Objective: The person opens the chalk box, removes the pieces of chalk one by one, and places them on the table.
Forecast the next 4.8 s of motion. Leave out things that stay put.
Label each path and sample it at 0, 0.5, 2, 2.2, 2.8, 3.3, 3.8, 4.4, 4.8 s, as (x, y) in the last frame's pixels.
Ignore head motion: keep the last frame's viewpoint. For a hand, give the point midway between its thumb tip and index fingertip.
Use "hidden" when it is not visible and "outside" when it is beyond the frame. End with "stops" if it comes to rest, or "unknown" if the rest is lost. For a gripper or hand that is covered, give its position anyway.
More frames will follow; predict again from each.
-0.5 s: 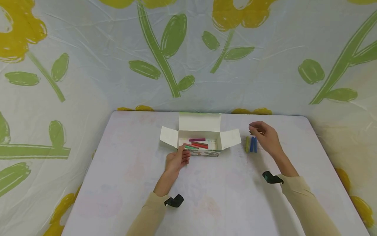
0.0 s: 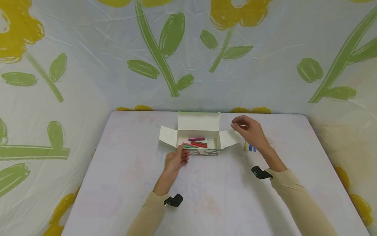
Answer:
brown chalk stick: (199, 143) (199, 143) (196, 143) (197, 143) (198, 142) (207, 139) (221, 130) (244, 125) (254, 131)
right hand: (239, 124) (220, 130) (203, 144) (203, 145) (203, 145) (209, 138) (226, 128) (251, 124) (261, 130)

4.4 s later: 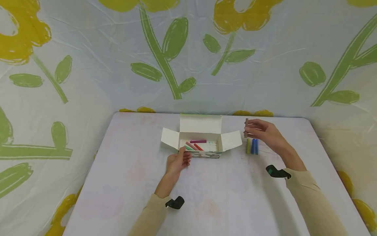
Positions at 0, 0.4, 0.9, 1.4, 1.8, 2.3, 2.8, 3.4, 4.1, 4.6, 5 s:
brown chalk stick: (246, 128) (256, 134) (261, 143) (260, 146) stops
right hand: (253, 127) (263, 132) (268, 141) (267, 144) (267, 139) (259, 127) (239, 124) (215, 135) (204, 145) (203, 149) (204, 144)

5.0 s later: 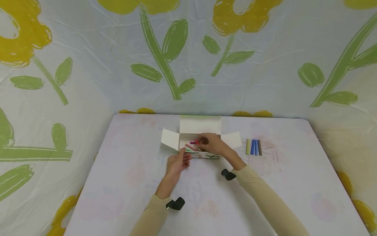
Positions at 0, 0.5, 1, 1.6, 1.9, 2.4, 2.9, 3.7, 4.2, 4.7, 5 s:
red chalk stick: (199, 144) (207, 138) (221, 131) (241, 128) (249, 129) (259, 137) (266, 144) (264, 149) stops
right hand: (204, 145) (211, 136) (227, 128) (248, 122) (258, 125) (268, 133) (273, 141) (271, 139) (260, 130) (240, 127) (227, 130)

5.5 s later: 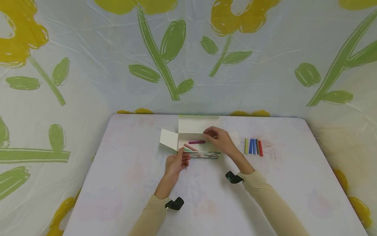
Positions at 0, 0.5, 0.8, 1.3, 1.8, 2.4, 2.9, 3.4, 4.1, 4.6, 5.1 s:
pink chalk stick: (190, 147) (190, 147) (190, 147) (190, 148) (190, 149) (195, 144) (207, 138) (220, 135) (244, 143) (248, 156) (246, 164)
right hand: (210, 135) (199, 142) (195, 146) (195, 148) (195, 150) (199, 144) (211, 137) (226, 133) (250, 139) (256, 152) (252, 162)

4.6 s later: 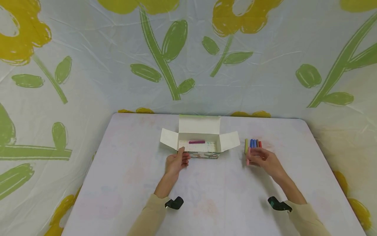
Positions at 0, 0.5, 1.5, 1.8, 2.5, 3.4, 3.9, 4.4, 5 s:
pink chalk stick: (248, 157) (245, 165) stops
green chalk stick: hidden hidden hidden hidden hidden hidden hidden (189, 148) (199, 139)
right hand: (256, 153) (252, 162) (252, 137) (240, 132) (213, 135) (196, 146) (195, 151) (196, 149) (204, 140)

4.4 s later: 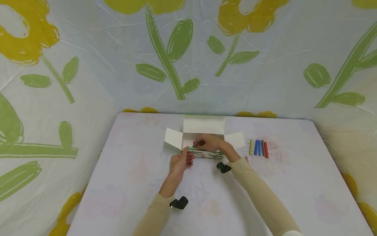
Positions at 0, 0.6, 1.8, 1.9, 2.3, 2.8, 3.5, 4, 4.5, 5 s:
green chalk stick: (194, 148) (203, 139) (240, 139) (243, 139) (251, 146) (255, 160) (254, 166) stops
right hand: (200, 149) (209, 140) (247, 139) (250, 140) (258, 145) (263, 160) (262, 159) (261, 144) (246, 135) (229, 134)

